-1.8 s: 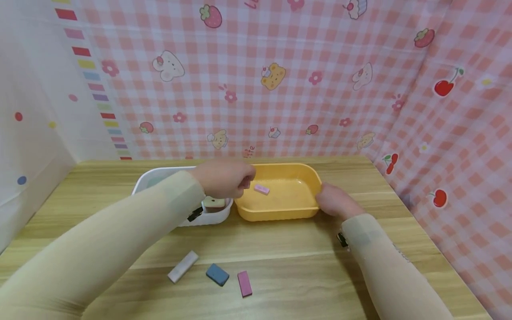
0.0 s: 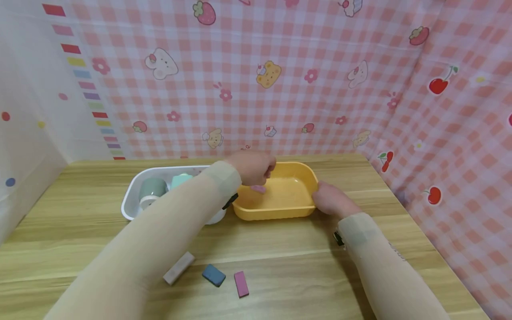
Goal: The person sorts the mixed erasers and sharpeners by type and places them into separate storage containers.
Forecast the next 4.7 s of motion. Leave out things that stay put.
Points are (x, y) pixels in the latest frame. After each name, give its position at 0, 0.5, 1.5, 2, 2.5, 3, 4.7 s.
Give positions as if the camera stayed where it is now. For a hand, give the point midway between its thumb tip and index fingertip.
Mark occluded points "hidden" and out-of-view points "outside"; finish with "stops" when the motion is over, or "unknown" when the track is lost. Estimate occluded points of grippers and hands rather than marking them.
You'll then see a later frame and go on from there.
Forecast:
left hand: (264, 177) (266, 180) (271, 180) (270, 182) (262, 189) (262, 190) (264, 185)

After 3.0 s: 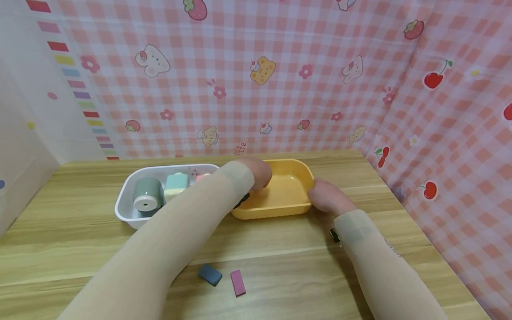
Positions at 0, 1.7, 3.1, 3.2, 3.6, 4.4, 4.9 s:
left hand: (258, 188) (260, 183) (245, 195) (241, 199) (221, 215) (191, 253) (181, 260)

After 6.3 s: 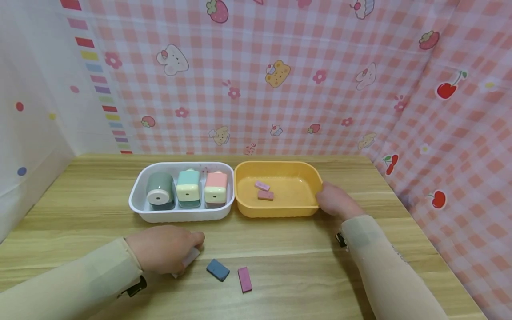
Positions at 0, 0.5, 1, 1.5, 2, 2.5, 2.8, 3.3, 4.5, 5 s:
long white eraser: (187, 260) (187, 261) (187, 260) (189, 259) (189, 260) (188, 260) (188, 259) (192, 255) (196, 249) (197, 248)

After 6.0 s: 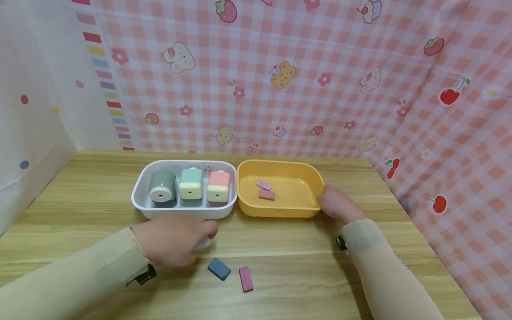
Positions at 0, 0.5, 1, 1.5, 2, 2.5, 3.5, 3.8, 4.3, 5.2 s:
long white eraser: (202, 244) (204, 241) (207, 237) (214, 231) (221, 226) (225, 224) (228, 222) (232, 220) (239, 216) (248, 211)
left hand: (203, 244) (204, 243) (209, 238) (214, 232) (223, 227) (226, 226) (230, 223) (233, 220) (240, 218) (250, 213)

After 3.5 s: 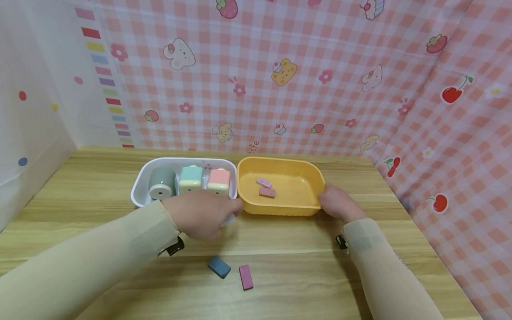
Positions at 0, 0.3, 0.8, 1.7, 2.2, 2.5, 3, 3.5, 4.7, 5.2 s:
long white eraser: (228, 220) (232, 218) (239, 214) (249, 209) (253, 196) (258, 189) (263, 181) (268, 175) (265, 185) (264, 191)
left hand: (230, 221) (233, 218) (241, 216) (250, 211) (256, 197) (257, 192) (262, 183) (267, 176) (266, 185) (267, 188)

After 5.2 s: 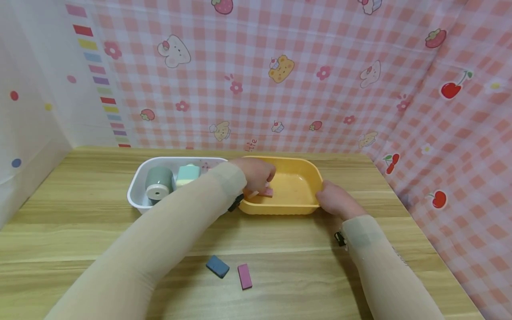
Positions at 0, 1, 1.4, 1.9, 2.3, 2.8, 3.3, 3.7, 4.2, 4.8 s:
left hand: (266, 186) (263, 185) (268, 182) (274, 186) (272, 205) (250, 235) (234, 238) (232, 240) (230, 240) (231, 247)

